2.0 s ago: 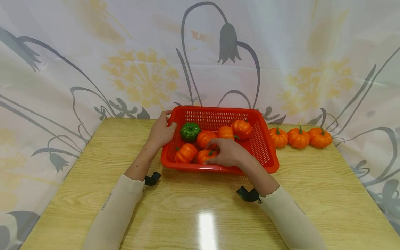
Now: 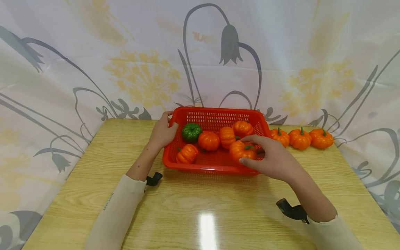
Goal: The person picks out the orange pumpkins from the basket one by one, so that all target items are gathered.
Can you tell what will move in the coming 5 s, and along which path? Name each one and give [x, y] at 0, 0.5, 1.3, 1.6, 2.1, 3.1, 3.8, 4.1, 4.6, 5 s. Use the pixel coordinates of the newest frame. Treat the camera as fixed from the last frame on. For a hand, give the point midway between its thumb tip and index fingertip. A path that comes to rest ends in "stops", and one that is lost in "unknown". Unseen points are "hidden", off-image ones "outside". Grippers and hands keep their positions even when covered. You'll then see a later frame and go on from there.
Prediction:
small orange pumpkin: [242, 152] [262, 150] [291, 148] [292, 150] [287, 156] [286, 158] [286, 161] stops
right hand: [241, 152] [261, 149] [291, 146] [291, 148] [288, 154] [286, 156] [283, 144] [274, 135] [260, 127] [252, 121]

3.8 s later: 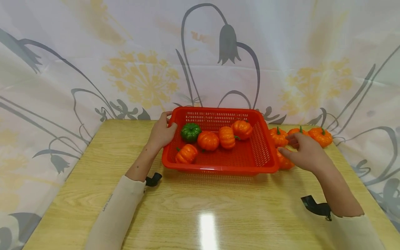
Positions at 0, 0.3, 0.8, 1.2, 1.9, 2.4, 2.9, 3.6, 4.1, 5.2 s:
small orange pumpkin: [242, 130] [242, 130] [242, 130] [242, 130] [241, 130] [240, 130] [241, 126] [245, 130] [255, 137] [294, 150]
right hand: [282, 143] [273, 134] [259, 127] [251, 120] [241, 126] [240, 127] [244, 122] [247, 128] [254, 137] [292, 148]

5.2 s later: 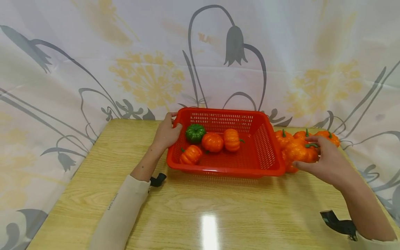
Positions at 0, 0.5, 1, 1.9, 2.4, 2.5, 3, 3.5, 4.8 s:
small orange pumpkin: [301, 153] [312, 154] [318, 156] [314, 159] stops
right hand: [299, 150] [312, 153] [320, 156] [316, 160] [316, 155] [315, 153] [301, 148] [279, 144] [235, 133]

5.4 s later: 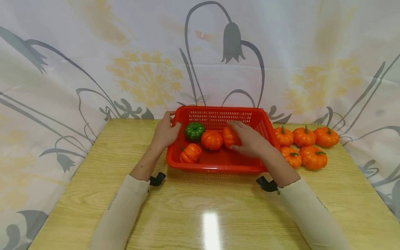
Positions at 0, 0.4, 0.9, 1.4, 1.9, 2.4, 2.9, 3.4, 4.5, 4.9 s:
small orange pumpkin: [231, 137] [231, 140] [235, 140] [238, 139] [246, 138] [263, 140] [283, 141] [309, 141] [342, 146] [341, 149]
right hand: [231, 135] [230, 139] [234, 139] [237, 138] [243, 137] [260, 139] [279, 140] [308, 139] [339, 140] [339, 145]

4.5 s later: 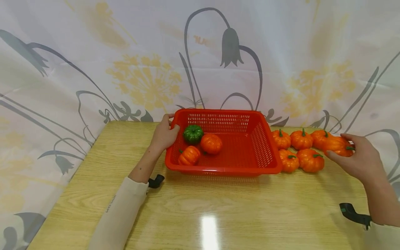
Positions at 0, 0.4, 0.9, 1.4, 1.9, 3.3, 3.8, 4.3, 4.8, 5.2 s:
small orange pumpkin: [338, 148] [337, 151] [336, 157] stops
right hand: [335, 143] [336, 147] [334, 152] [333, 151] [327, 140] [237, 132] [222, 133] [210, 137] [209, 142] [211, 139]

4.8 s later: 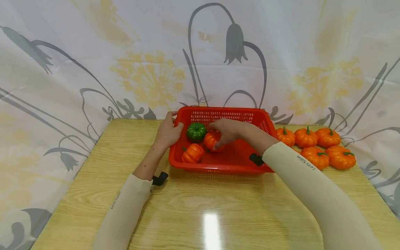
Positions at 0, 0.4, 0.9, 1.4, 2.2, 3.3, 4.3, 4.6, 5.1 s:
small orange pumpkin: [213, 140] [216, 136] [224, 133] [238, 136] [268, 154] [303, 175] [297, 184] stops
right hand: [212, 140] [215, 136] [223, 134] [238, 137] [266, 154] [299, 175] [292, 185] [291, 185] [296, 179]

